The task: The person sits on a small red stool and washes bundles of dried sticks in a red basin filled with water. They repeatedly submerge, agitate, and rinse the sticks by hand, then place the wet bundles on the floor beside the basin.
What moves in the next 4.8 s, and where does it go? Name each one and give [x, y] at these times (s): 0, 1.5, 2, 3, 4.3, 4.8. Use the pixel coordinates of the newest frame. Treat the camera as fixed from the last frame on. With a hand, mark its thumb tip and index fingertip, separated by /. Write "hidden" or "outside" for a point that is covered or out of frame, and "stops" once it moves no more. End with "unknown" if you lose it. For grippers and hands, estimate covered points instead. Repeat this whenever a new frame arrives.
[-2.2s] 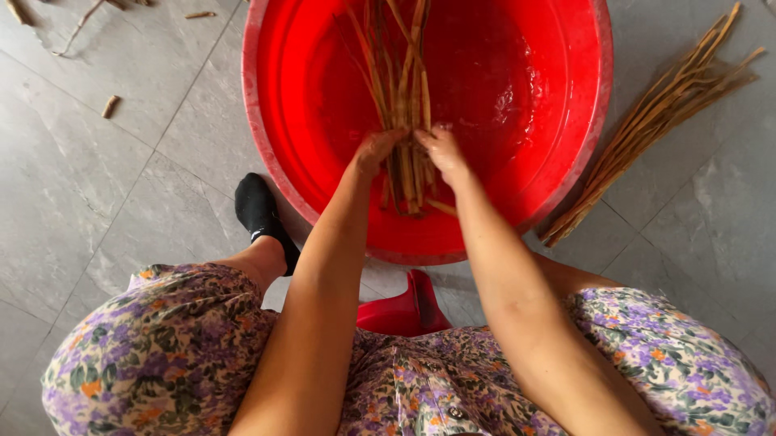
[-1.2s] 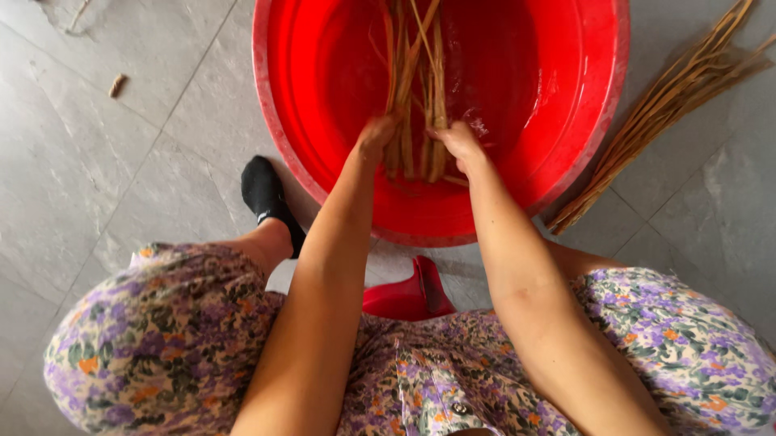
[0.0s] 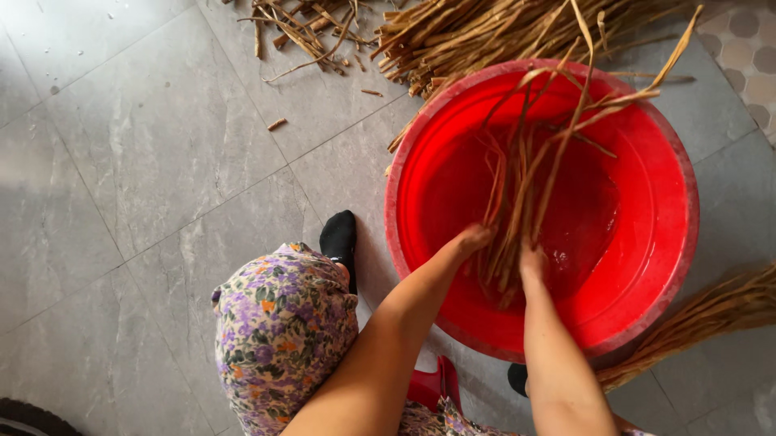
bundle of dried sticks: [519, 188] [542, 237] [535, 210] [551, 246] [491, 198] [491, 201]
left hand: [510, 215]/[513, 223] [509, 283]/[512, 266] [516, 226]/[513, 205] [517, 280]/[518, 272] [484, 211]/[485, 221] [485, 233]/[484, 235]
right hand: [533, 223]/[527, 233] [525, 234]/[517, 238] [615, 233]/[584, 221] [548, 203]/[543, 210] [450, 221]/[450, 217] [470, 233]/[467, 232]

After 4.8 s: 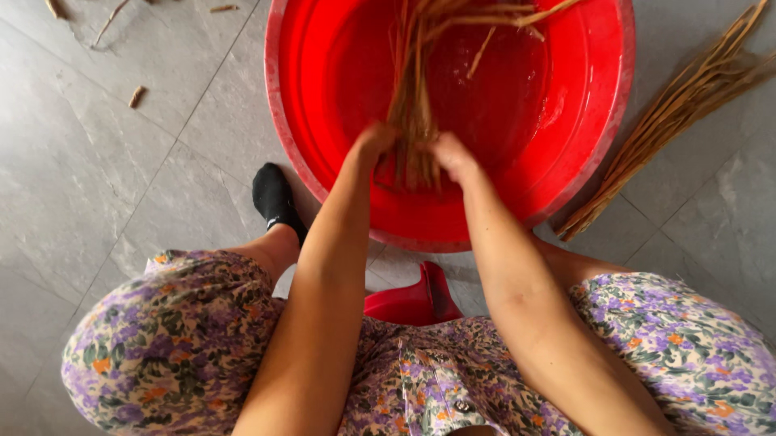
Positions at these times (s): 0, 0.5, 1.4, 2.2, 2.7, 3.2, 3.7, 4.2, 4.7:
bundle of dried sticks: [412, 85] [412, 82] [408, 84] [396, 88] [401, 94] [423, 75] [390, 79] [440, 92] [445, 69]
left hand: [420, 123]/[422, 125] [417, 105]/[412, 122] [429, 109]/[421, 104] [423, 112]/[418, 127] [423, 145]/[415, 161] [430, 119]/[415, 135] [418, 84]/[419, 83] [335, 26]/[345, 26] [412, 83]/[405, 99]
right hand: [400, 131]/[399, 131] [400, 119]/[405, 114] [380, 163]/[375, 158] [410, 147]/[413, 130] [396, 176]/[390, 168] [416, 133]/[415, 131] [404, 149]/[405, 141] [492, 147]/[489, 114] [438, 114]/[441, 107]

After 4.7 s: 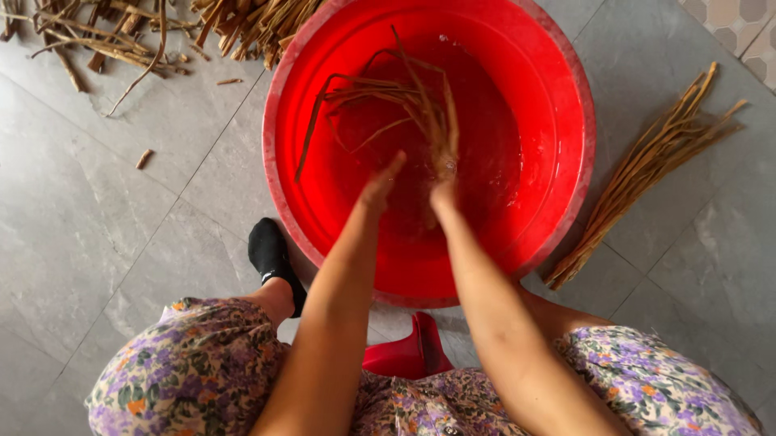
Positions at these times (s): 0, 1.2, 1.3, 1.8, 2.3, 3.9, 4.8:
bundle of dried sticks: [436, 127] [463, 108] [482, 100] [459, 68] outside hidden [671, 158]
left hand: [408, 141]/[401, 153] [370, 10]/[392, 23] [352, 12]/[357, 21] [271, 7]/[320, 12] [493, 67]/[555, 71] [424, 83]/[435, 71] [417, 115]/[424, 107]
right hand: [431, 166]/[434, 160] [526, 168]/[549, 149] [576, 161]/[609, 142] [567, 98]/[598, 83] [553, 20]/[561, 11] unknown

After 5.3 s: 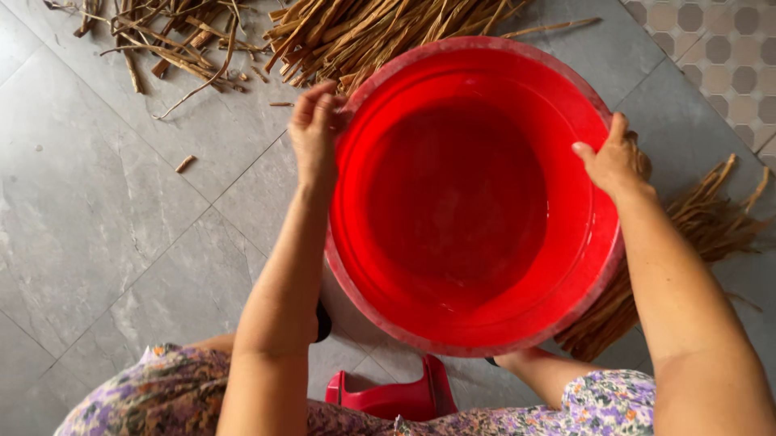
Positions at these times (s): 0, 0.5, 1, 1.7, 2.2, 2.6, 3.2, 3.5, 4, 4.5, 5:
bundle of dried sticks: hidden hidden [345, 32] [312, 16] [288, 10] [439, 110] [473, 163] [463, 166] [476, 184] [453, 183] [445, 193]
left hand: [333, 91]/[337, 81] [334, 38]/[297, 3] [347, 47]/outside [305, 47]/[279, 35] [283, 63]/[281, 45] [436, 163]/[428, 145] [426, 92]/[410, 40] [408, 52]/[441, 11] [476, 108]/[466, 107] [450, 196]/[442, 191] [440, 242]/[435, 245]
right hand: [578, 145]/[622, 115] [591, 162]/[624, 148] [594, 174]/[628, 159] [579, 149]/[613, 137] [563, 137]/[605, 100] [499, 133]/[520, 106] [484, 177]/[493, 183] [430, 201]/[438, 203] [472, 185]/[489, 181] [444, 190]/[445, 192] [430, 236]/[429, 232]

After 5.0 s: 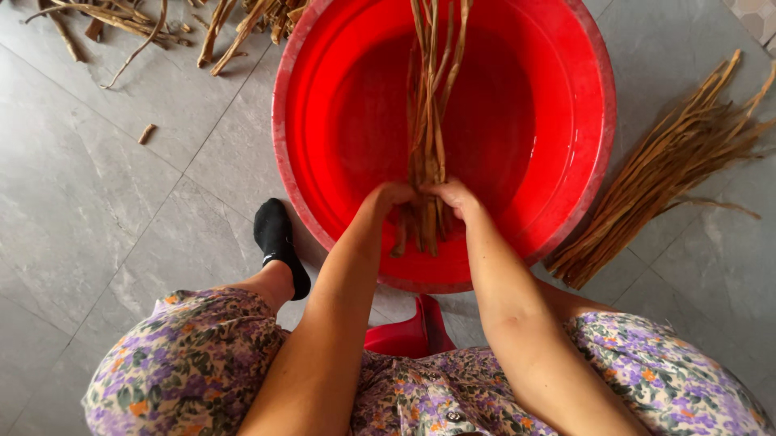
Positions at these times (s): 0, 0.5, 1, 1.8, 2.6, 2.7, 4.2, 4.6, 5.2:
bundle of dried sticks: [428, 133] [383, 75] [386, 84] [365, 87] [418, 108] [423, 111] [397, 112] [422, 132] [451, 176]
left hand: [428, 186]/[424, 190] [391, 114]/[433, 124] [385, 108]/[420, 110] [376, 133]/[408, 122] [433, 138]/[439, 143] [436, 137]/[437, 143] [402, 100]/[424, 105] [445, 119]/[432, 128] [470, 175]/[463, 162]
right hand: [415, 181]/[415, 178] [368, 124]/[403, 117] [380, 120]/[399, 112] [374, 139]/[405, 124] [417, 135]/[415, 136] [431, 130]/[424, 132] [412, 106]/[420, 99] [453, 108]/[457, 92] [467, 110]/[473, 112]

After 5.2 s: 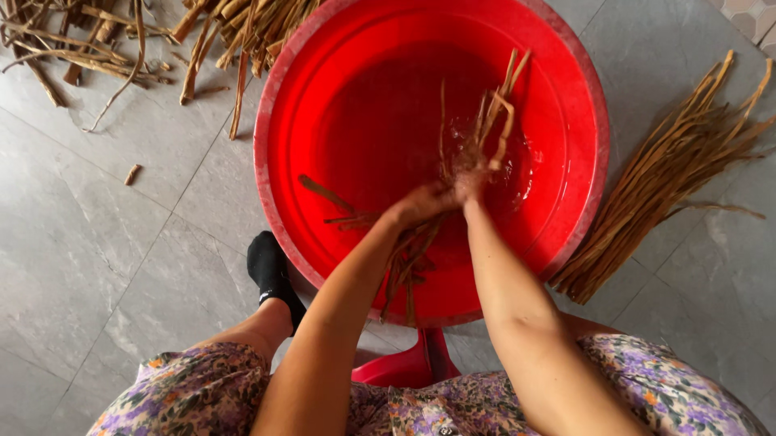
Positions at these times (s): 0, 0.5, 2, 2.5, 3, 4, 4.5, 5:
bundle of dried sticks: [446, 194] [420, 176] [412, 211] [408, 215] [415, 170] [426, 157] [384, 155] [406, 169]
left hand: [465, 193]/[457, 178] [412, 121]/[437, 135] [396, 135]/[432, 122] [401, 122]/[424, 120] [389, 79]/[393, 87] [418, 122]/[438, 124] [391, 136]/[414, 126] [407, 186]/[389, 174]
right hand: [458, 128]/[464, 127] [419, 114]/[423, 115] [382, 126]/[410, 95] [389, 127]/[396, 109] [516, 117]/[501, 122] [432, 112]/[448, 101] [386, 140]/[386, 125] [437, 213]/[439, 193]

